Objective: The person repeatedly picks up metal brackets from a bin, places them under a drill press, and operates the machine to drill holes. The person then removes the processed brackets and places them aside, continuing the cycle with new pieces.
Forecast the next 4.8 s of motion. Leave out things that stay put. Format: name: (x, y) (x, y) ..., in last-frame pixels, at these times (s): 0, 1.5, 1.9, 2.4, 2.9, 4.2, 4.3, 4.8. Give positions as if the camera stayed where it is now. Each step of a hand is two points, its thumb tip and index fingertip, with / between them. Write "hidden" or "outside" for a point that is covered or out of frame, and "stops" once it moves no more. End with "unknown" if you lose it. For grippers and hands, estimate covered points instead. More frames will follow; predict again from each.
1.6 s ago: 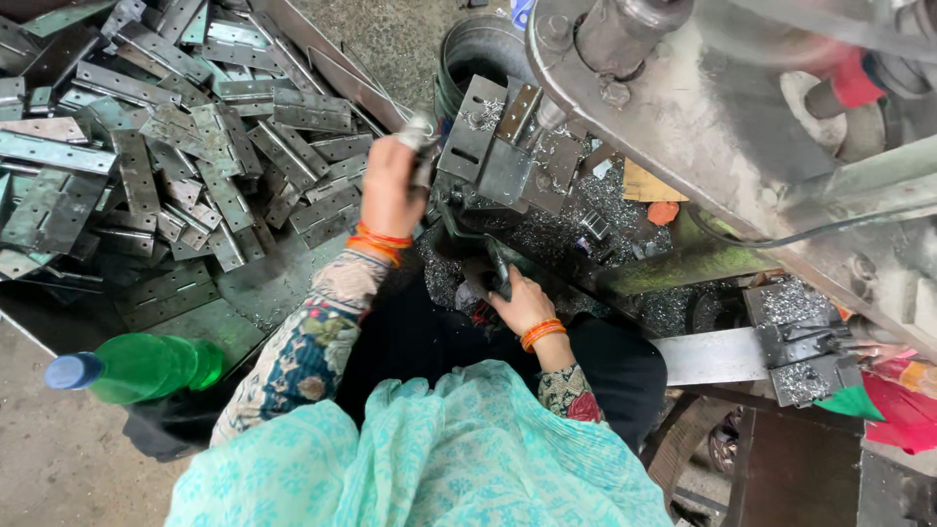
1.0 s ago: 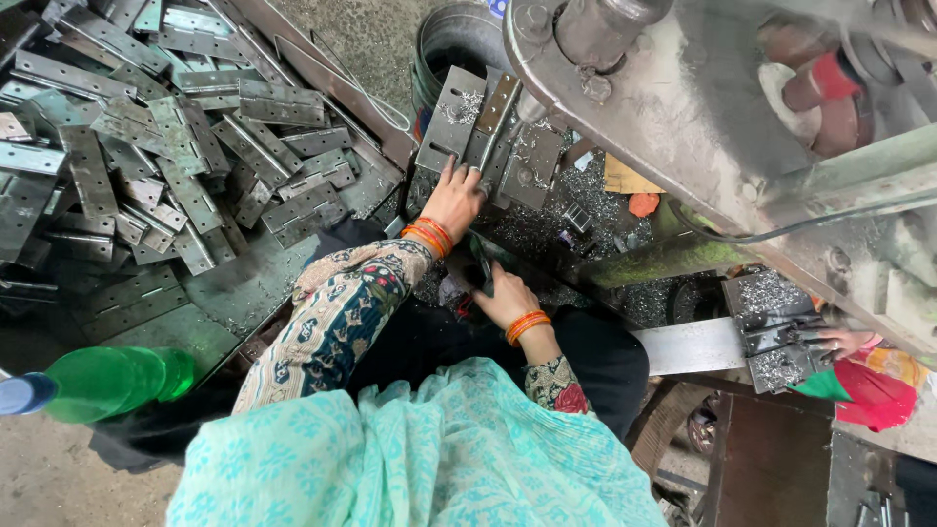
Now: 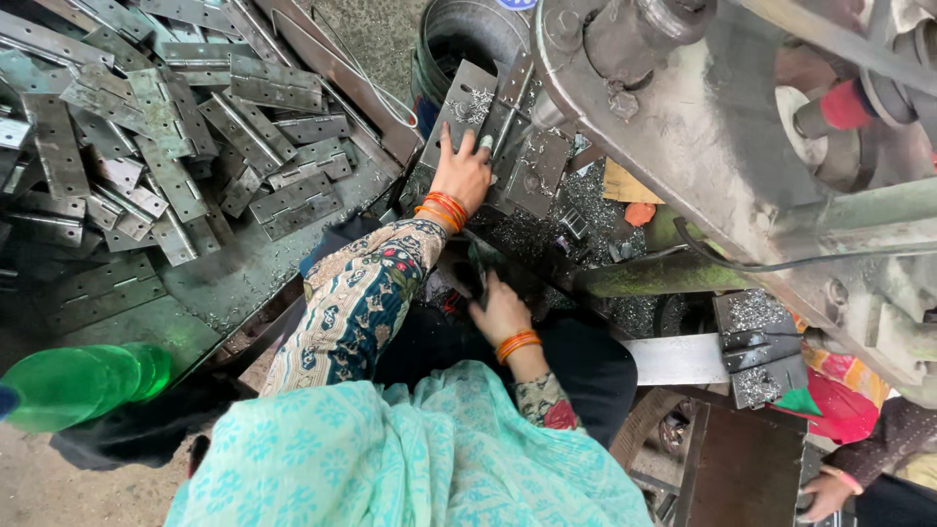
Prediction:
steel hinge with holes (1): (502, 135) (521, 124) (517, 113) (519, 105) (491, 164) (486, 147) (490, 144) (499, 151)
dark metal drill press lever: (477, 272) (479, 285) (493, 264) (477, 273) (487, 261) (485, 236) (485, 236) (482, 274)
left hand: (484, 176)/(479, 170) (499, 165)/(495, 152) (499, 158)/(497, 145) (498, 148)/(498, 134) (470, 209)/(468, 192) (475, 205)/(474, 169) (476, 197)/(474, 172) (478, 183)/(477, 174)
right hand: (470, 303)/(493, 269) (465, 305)/(487, 275) (485, 290)/(502, 259) (472, 302)/(493, 269) (476, 281)/(494, 254) (491, 227)/(495, 188) (489, 252)/(504, 216) (472, 299)/(492, 269)

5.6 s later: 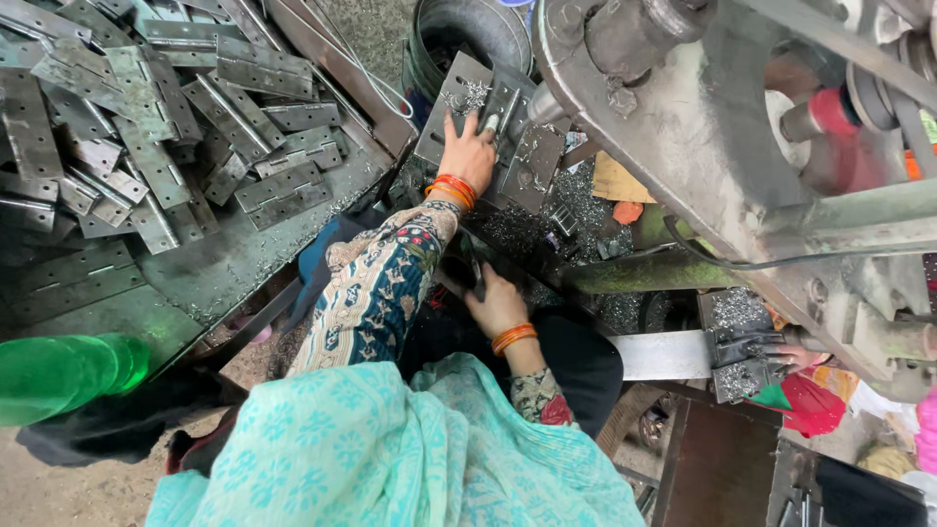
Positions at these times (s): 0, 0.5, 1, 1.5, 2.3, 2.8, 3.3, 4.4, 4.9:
steel hinge with holes (1): (507, 116) (510, 107) (521, 87) (502, 90) (502, 90) (502, 87) (519, 81) hidden hidden
steel hinge with holes (2): (284, 195) (284, 195) (284, 195) (269, 176) (456, 146) (484, 150) (497, 145) (503, 110) (508, 98)
dark metal drill press lever: (473, 269) (482, 262) (471, 265) (455, 240) (471, 248) (472, 254) (461, 280) (458, 277) (476, 259)
left hand: (484, 156)/(487, 147) (494, 163)/(486, 150) (490, 139)/(484, 119) (281, 197)/(272, 173) (444, 168)/(443, 124) (471, 188)/(468, 173) (477, 195)/(476, 171) (483, 150)/(485, 139) (496, 148)/(493, 130)
right hand: (465, 293)/(485, 261) (475, 290)/(491, 258) (462, 292)/(480, 259) (464, 273)/(478, 246) (465, 275)/(485, 246) (465, 280)/(484, 249) (445, 306)/(467, 270) (448, 301)/(472, 263) (468, 291)/(488, 256)

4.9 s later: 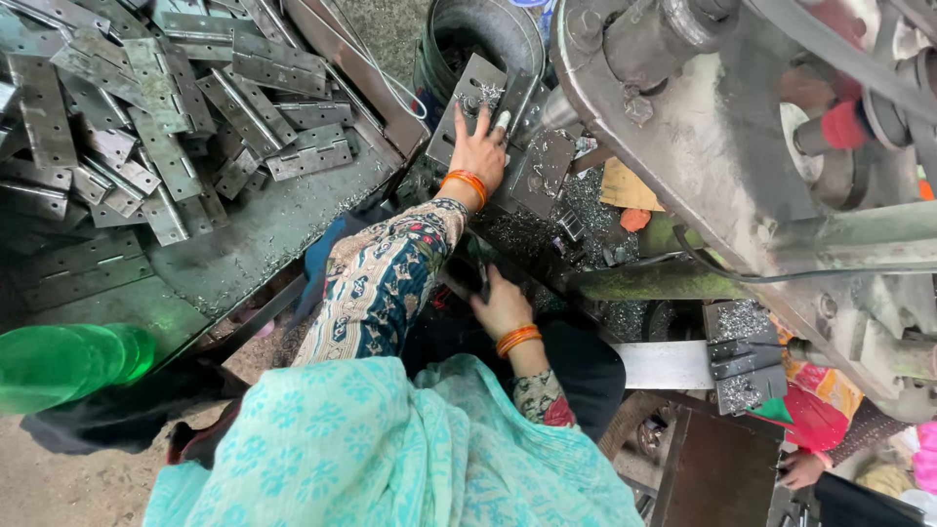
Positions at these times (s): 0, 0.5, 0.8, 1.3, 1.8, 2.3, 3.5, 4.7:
steel hinge with holes (2): (518, 110) (517, 105) (519, 111) (519, 104) (503, 120) (492, 156) (490, 161) (502, 133)
dark metal drill press lever: (480, 268) (477, 265) (469, 277) (462, 280) (472, 257) (471, 256) (478, 233) (475, 261)
left hand: (503, 158)/(501, 141) (493, 152)/(491, 138) (495, 153)/(496, 134) (491, 152)/(494, 137) (477, 173)/(477, 160) (467, 200)/(465, 186) (471, 210)/(473, 179) (480, 176)/(477, 168)
right hand: (471, 299)/(492, 265) (468, 295)/(490, 262) (460, 304)/(481, 270) (450, 309)/(475, 274) (464, 287)/(485, 255) (463, 285)/(484, 255) (478, 238)/(492, 200) (467, 294)/(488, 261)

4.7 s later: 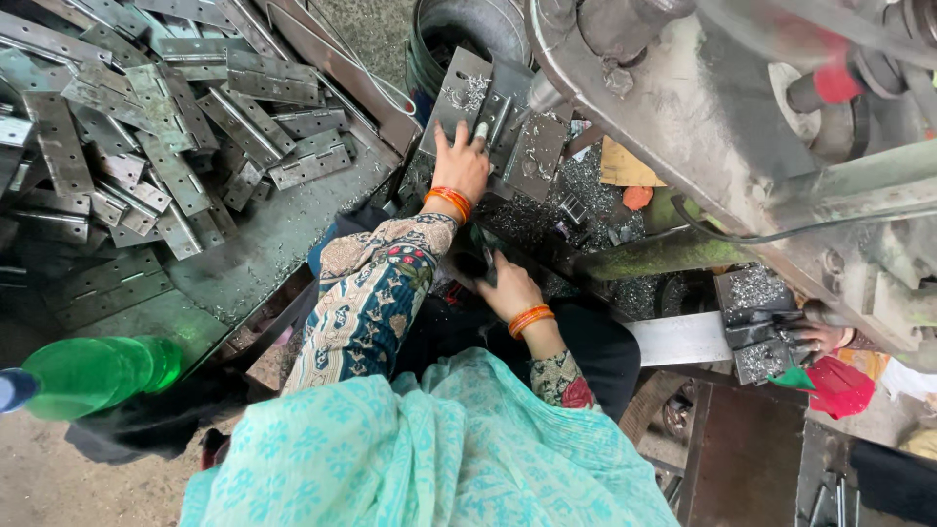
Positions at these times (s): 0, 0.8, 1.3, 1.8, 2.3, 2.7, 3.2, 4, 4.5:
steel hinge with holes (2): (498, 126) (507, 116) (508, 108) (523, 87) (500, 97) (500, 97) (500, 97) (501, 84) (515, 69)
steel hinge with holes (3): (247, 126) (247, 126) (247, 126) (247, 126) (225, 125) (248, 123) (441, 130) (481, 150) (488, 138)
dark metal drill press lever: (483, 255) (484, 261) (486, 260) (478, 273) (460, 246) (465, 243) (476, 248) (480, 257) (482, 259)
left hand: (480, 170)/(477, 163) (491, 158)/(489, 151) (491, 165)/(484, 160) (507, 140)/(498, 121) (282, 153)/(250, 139) (269, 143)/(231, 138) (420, 163)/(400, 109) (469, 182)/(470, 165) (472, 178)/(471, 170)

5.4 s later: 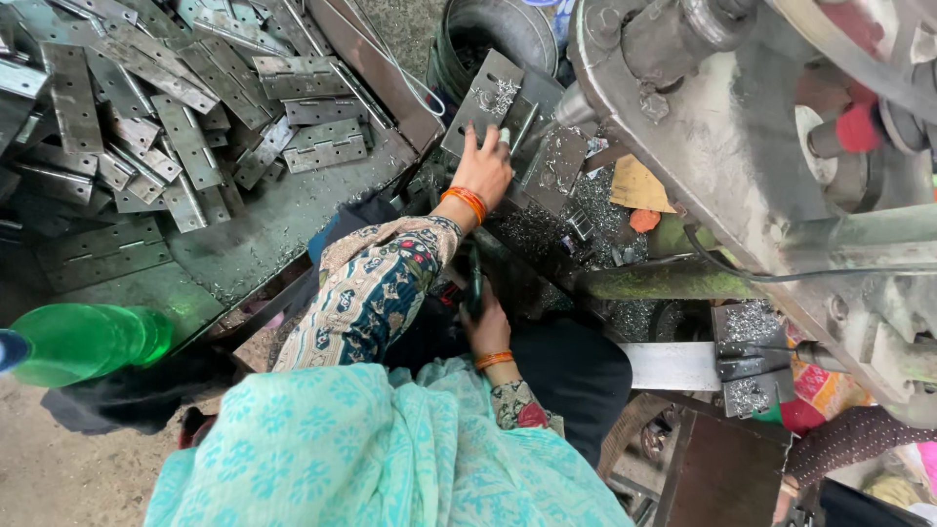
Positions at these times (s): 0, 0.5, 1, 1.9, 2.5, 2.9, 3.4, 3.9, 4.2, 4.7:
steel hinge with holes (3): (521, 132) (528, 125) (530, 127) (537, 105) (525, 121) (507, 166) (514, 191) (514, 188) (511, 166) (521, 160)
dark metal drill press lever: (473, 284) (489, 264) (491, 273) (486, 265) (492, 259) (496, 261) (508, 271) (508, 271) (508, 271) (479, 285)
left hand: (503, 177)/(498, 168) (510, 161)/(510, 152) (509, 171)/(507, 155) (515, 152)/(512, 139) (502, 172)/(499, 160) (482, 207)/(481, 190) (497, 203)/(502, 186) (483, 170)/(487, 145) (490, 216)/(489, 190) (488, 194)/(489, 184)
right hand: (463, 303)/(488, 272) (480, 292)/(498, 265) (480, 298)/(499, 267) (479, 296)/(498, 267) (481, 286)/(500, 262) (480, 283)/(499, 255) (527, 237)/(546, 213) (518, 232)/(527, 207) (501, 237)/(513, 198) (462, 311)/(487, 280)

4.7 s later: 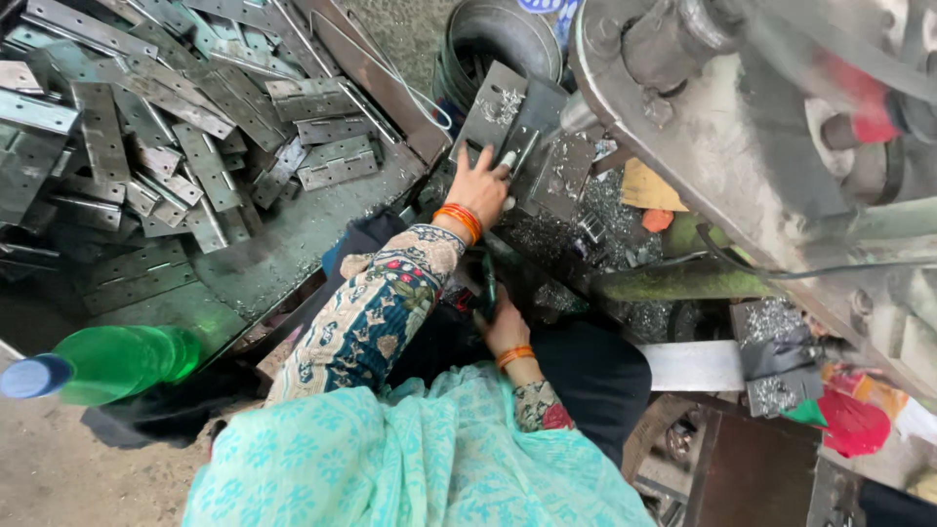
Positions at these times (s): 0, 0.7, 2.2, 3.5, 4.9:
steel hinge with holes (3): (521, 158) (522, 142) (526, 111) (526, 111) (534, 95)
steel hinge with holes (4): (337, 162) (337, 162) (337, 162) (319, 198) (513, 157)
dark metal drill press lever: (486, 284) (488, 283) (479, 264) (491, 258) (489, 277)
left hand: (491, 194)/(491, 183) (500, 182)/(500, 172) (398, 152)/(394, 141) (317, 216)/(283, 190) (496, 207)/(510, 190)
right hand: (471, 311)/(495, 279) (481, 313)/(503, 277) (488, 297)/(502, 269) (490, 288)/(507, 261) (477, 305)/(499, 274)

